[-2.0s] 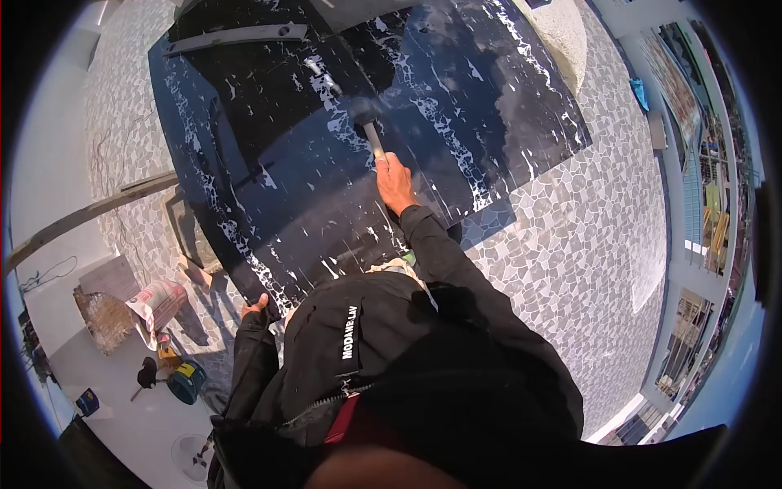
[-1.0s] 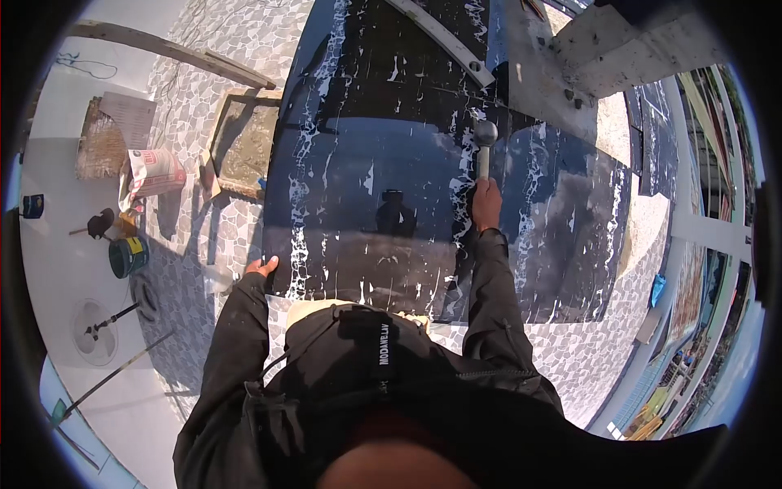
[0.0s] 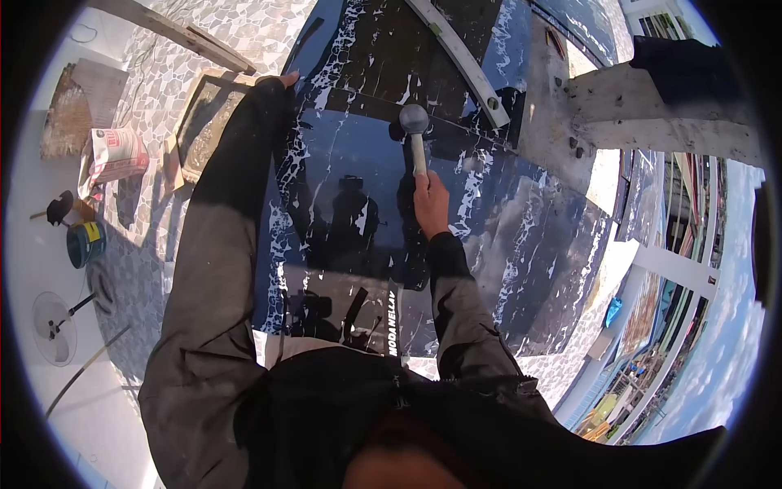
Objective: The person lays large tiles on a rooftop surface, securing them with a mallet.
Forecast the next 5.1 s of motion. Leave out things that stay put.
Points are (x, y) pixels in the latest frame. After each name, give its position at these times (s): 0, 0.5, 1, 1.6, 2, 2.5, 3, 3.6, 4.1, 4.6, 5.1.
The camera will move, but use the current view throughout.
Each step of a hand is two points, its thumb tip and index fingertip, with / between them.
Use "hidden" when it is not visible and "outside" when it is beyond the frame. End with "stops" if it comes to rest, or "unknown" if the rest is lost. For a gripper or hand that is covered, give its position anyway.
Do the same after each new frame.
rubber mallet with wooden handle: (417, 141) (403, 135) (441, 168) (480, 171) (487, 181) (481, 182) (473, 170) (447, 160) (480, 279) (476, 279) (461, 292)
left hand: (303, 69)/(293, 86) (300, 70)/(294, 86) (380, 128)/(376, 84) (425, 174)/(439, 124) (431, 188)/(450, 132) (433, 188)/(447, 131) (414, 171)/(392, 111) (416, 177)/(404, 116) (465, 205)/(486, 161) unknown
right hand: (423, 174)/(419, 177) (410, 169)/(407, 176) (441, 200)/(437, 205) (477, 203)/(471, 206) (483, 209)/(477, 212) (477, 211)/(470, 215) (472, 198)/(467, 202) (450, 196)/(443, 198) (470, 308)/(464, 307) (465, 307)/(461, 307) (451, 319)/(447, 320)

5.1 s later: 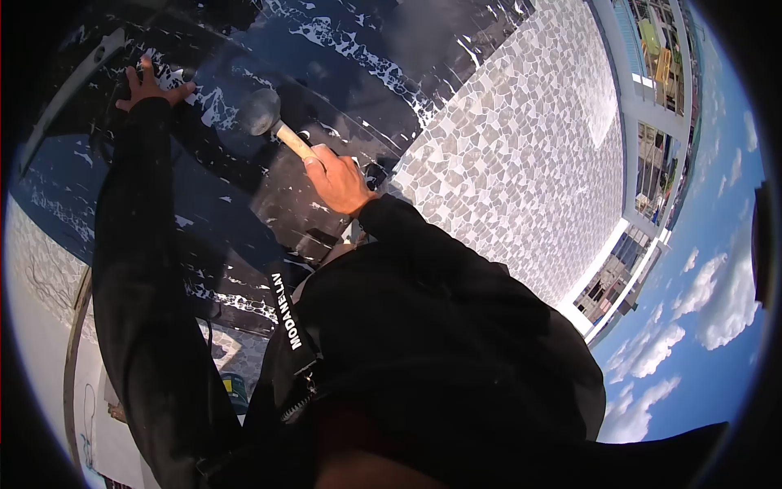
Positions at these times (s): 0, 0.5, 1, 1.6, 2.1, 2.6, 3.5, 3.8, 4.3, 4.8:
rubber mallet with wooden handle: (281, 131) (298, 131) (301, 137) (311, 132) (280, 104) (233, 67) (167, 62) (158, 70) (162, 61) (170, 59)
right hand: (310, 160)/(315, 162) (326, 164)/(327, 165) (328, 168)/(332, 168) (337, 165)/(339, 165) (308, 135)/(312, 137) (266, 103)/(263, 98) (198, 77)/(209, 79) (188, 78)/(201, 78) (192, 72)/(203, 73) (199, 69)/(210, 68)

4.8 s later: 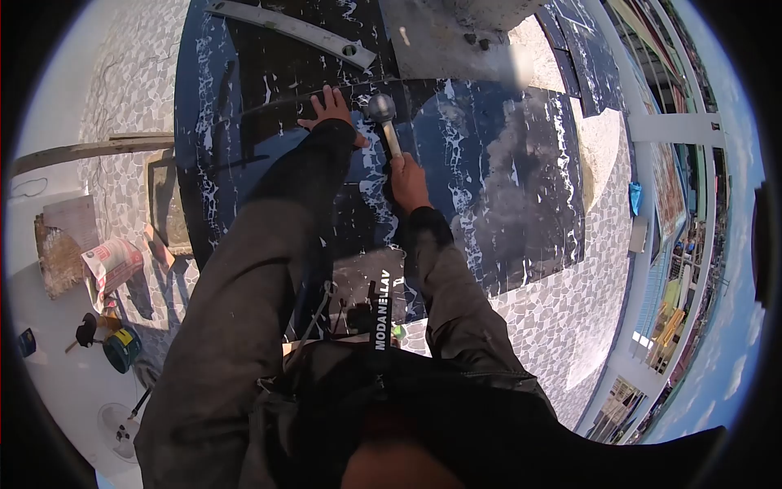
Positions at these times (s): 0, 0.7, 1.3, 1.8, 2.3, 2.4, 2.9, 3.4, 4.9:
rubber mallet with wooden handle: (387, 127) (356, 112) (355, 113) (322, 117) (335, 124) (355, 140) (412, 227) (414, 227) (422, 257)
right hand: (397, 156)/(398, 160) (372, 137)/(376, 144) (371, 138)/(375, 144) (341, 139)/(347, 146) (354, 150)/(359, 156) (371, 169)/(374, 174) (416, 259)/(413, 265) (416, 259)/(413, 264) (421, 288)/(419, 294)

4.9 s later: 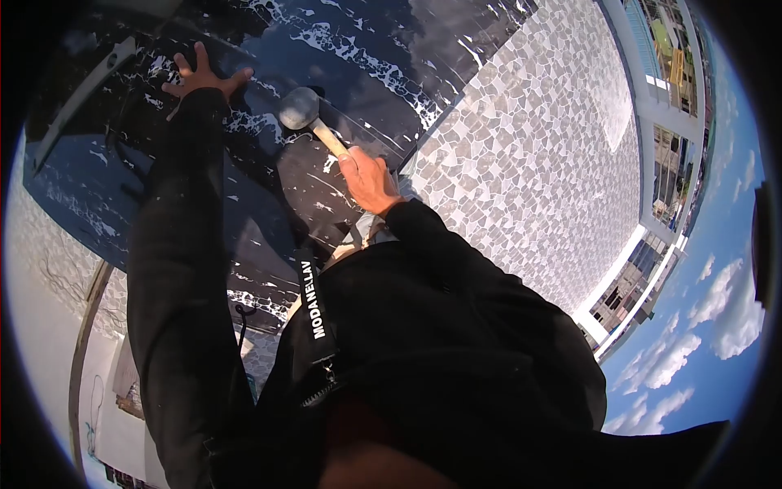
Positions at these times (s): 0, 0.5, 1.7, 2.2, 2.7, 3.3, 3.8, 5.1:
rubber mallet with wooden handle: (318, 127) (336, 137) (324, 126) (385, 74) (337, 87) (223, 59) (169, 67) (173, 62)
left hand: (245, 74)/(198, 43) (245, 67)/(194, 39) (245, 66)/(194, 39) (366, 170)/(366, 135) (235, 88)/(198, 71) (176, 103)/(126, 104) unknown
right hand: (343, 158)/(350, 163) (357, 163)/(362, 170) (349, 155)/(352, 161) (406, 114)/(393, 131) (357, 123)/(351, 143) (238, 83)/(245, 94) (175, 81)/(191, 84) (185, 72)/(204, 71)

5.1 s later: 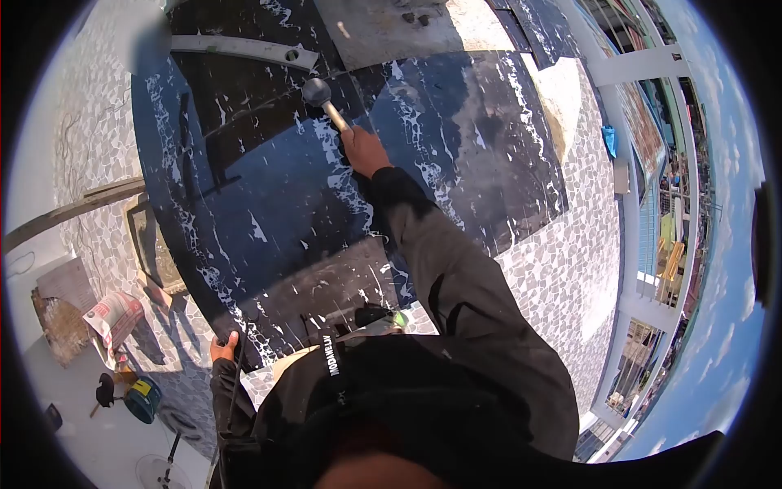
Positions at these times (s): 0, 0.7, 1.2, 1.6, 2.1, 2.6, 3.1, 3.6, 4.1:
rubber mallet with wooden handle: (329, 108) (339, 115) (349, 136) (345, 134) (312, 162) stops
right hand: (347, 130)/(353, 140) (356, 143)/(361, 150) (366, 161)/(370, 169) (363, 160)/(368, 167) (352, 109)/(351, 96) (363, 86)/(349, 76) (347, 87)/(337, 76) (372, 63)/(370, 56) (353, 68)/(351, 63)

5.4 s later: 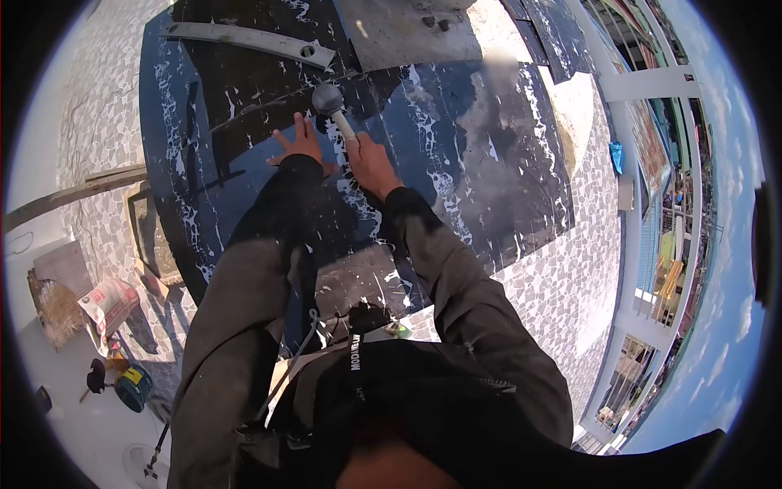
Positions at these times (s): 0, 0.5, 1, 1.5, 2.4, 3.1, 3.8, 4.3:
rubber mallet with wooden handle: (338, 117) (348, 117) (343, 115) (344, 112) (336, 106) (324, 107) (339, 115) (361, 132)
right hand: (351, 139)/(357, 144) (358, 135)/(361, 140) (357, 135)/(360, 143) (358, 133)/(360, 139) (346, 124)/(352, 129) (332, 127)/(337, 132) (354, 137)/(358, 140) (377, 158)/(379, 162)

